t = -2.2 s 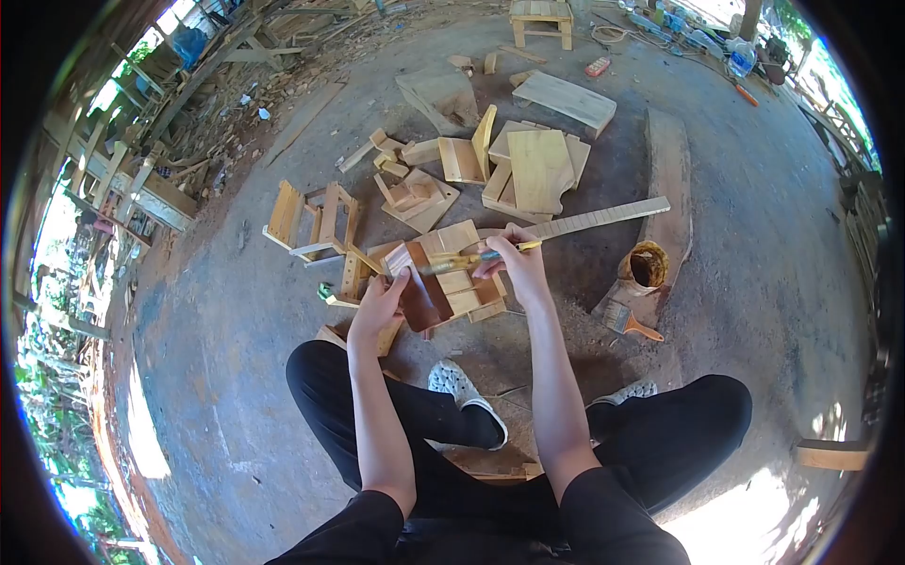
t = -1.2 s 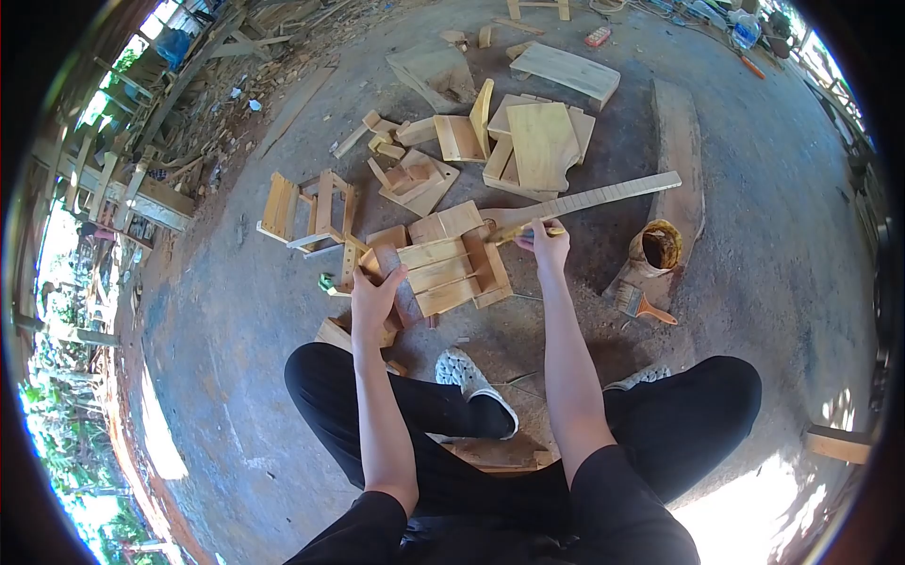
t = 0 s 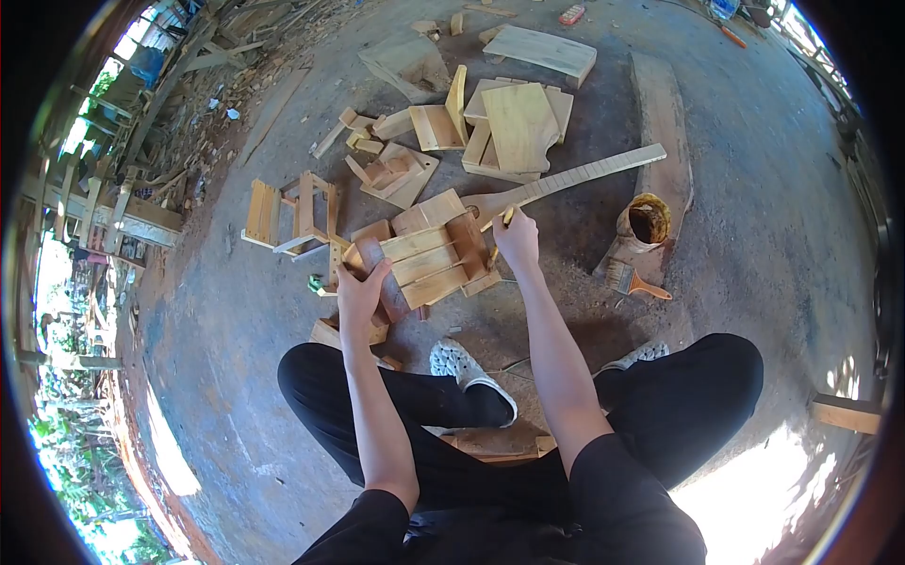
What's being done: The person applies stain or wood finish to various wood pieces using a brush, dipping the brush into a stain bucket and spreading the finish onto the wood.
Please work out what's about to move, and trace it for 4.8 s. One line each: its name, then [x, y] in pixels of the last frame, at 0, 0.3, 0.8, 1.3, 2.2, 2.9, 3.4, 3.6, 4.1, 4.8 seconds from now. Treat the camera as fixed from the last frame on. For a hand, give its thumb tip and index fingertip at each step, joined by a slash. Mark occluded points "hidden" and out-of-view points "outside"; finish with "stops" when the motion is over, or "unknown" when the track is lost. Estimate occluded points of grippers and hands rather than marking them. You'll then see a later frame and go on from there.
paintbrush with yellow and blue handle: [502, 229] [506, 215] [531, 252] [520, 224] [516, 206] [525, 228] [590, 201] [669, 215] [662, 223] [470, 241]
left hand: [388, 261]/[345, 261] [387, 261]/[343, 262] [390, 256]/[348, 258] [388, 259]/[348, 260] [395, 259]/[345, 251] [396, 258]/[350, 253] [397, 256]/[349, 257] [401, 246]/[354, 255] [400, 225]/[351, 247] [386, 231]/[358, 238]
right hand: [495, 216]/[504, 217] [515, 199]/[512, 206] [537, 234]/[538, 241] [530, 212]/[529, 221] [528, 189]/[528, 196] [533, 214]/[539, 219] [608, 179]/[602, 190] [691, 198]/[679, 211] [663, 210]/[663, 218] [469, 236]/[473, 237]

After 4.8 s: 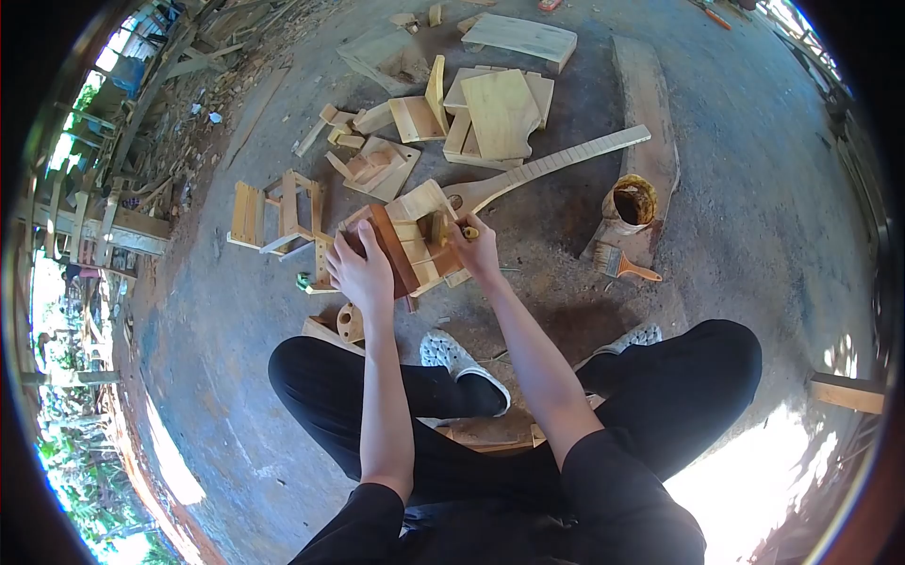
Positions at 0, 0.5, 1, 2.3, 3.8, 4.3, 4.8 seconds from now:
small slatted wooden rack with dark brown ends: [406, 250] [406, 249] [408, 249] [406, 251] [397, 257] [396, 257] [394, 168]
paintbrush with yellow and blue handle: [452, 230] [440, 226] [450, 227] [469, 212] [427, 218] [485, 193] [499, 211]
left hand: [366, 225]/[338, 233] [371, 223]/[343, 233] [371, 220]/[342, 229] [367, 221]/[340, 232] [340, 231]/[328, 236] [353, 241]/[324, 259] [317, 241]/[337, 220]
right hand: [451, 225]/[455, 226] [437, 217]/[441, 216] [446, 223]/[449, 223] [467, 204]/[468, 206] [438, 192]/[432, 201] [502, 168]/[490, 179] [500, 160]/[481, 175]

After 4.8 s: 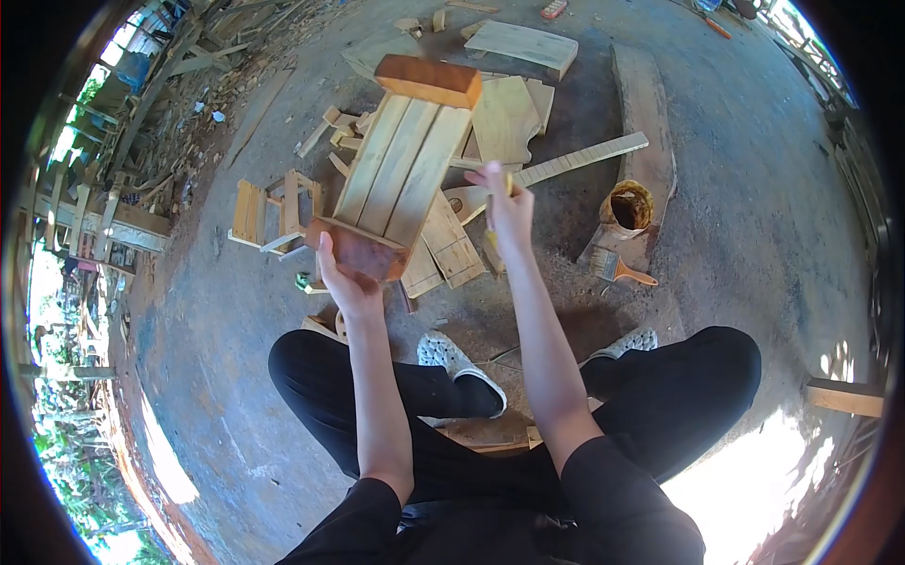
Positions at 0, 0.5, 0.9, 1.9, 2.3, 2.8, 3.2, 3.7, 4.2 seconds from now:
small slatted wooden rack with dark brown ends: [397, 168] [453, 184] [427, 253] [401, 240] [404, 241] [408, 242] [409, 241] [407, 241] hidden
paintbrush with yellow and blue handle: [499, 212] [514, 208] [480, 238] [462, 225] [441, 260] [458, 229] [459, 246] [468, 236] [472, 234]
left hand: [321, 237]/[340, 217] [361, 220]/[304, 226] [392, 269]/[352, 199] [388, 214]/[342, 215] [395, 215]/[351, 205] [401, 220]/[358, 204] stops
right hand: [501, 162]/[482, 177] [495, 173]/[493, 168] [426, 244]/[440, 230] [461, 209]/[461, 218] [433, 260]/[437, 258] [457, 225]/[460, 224] [455, 235]/[454, 242] [470, 222]/[468, 231] [477, 214]/[476, 227]

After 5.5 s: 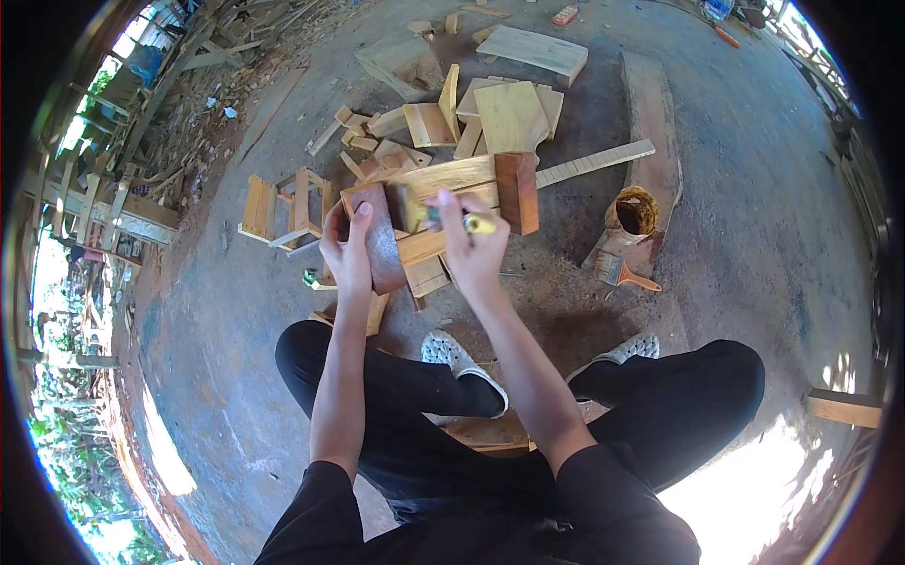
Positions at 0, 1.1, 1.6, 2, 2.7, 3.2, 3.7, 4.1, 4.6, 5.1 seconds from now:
small slatted wooden rack with dark brown ends: [434, 215] [435, 213] [418, 202] [424, 195] [404, 184] [450, 249] [413, 191] [423, 217] [415, 215] [412, 197]
paintbrush with yellow and blue handle: [437, 216] [507, 188] [464, 205] [461, 205] [459, 205] [459, 201] [434, 230] [517, 185] [507, 186] [501, 211]
left hand: [364, 206]/[354, 198] [359, 207]/[352, 201] [330, 209]/[332, 206] [342, 200]/[337, 192] [311, 200]/[315, 196] [368, 213]/[370, 203] [312, 204]/[325, 200] [343, 210]/[332, 202] [328, 207]/[322, 202] [328, 203]/[322, 199]
right hand: [443, 195]/[431, 207] [501, 170]/[504, 181] [475, 180]/[465, 195] [448, 197]/[460, 209] [455, 193]/[460, 203] [475, 170]/[457, 188] [426, 200]/[427, 222] [511, 165]/[518, 180] [500, 171]/[510, 188] [488, 188]/[502, 203]

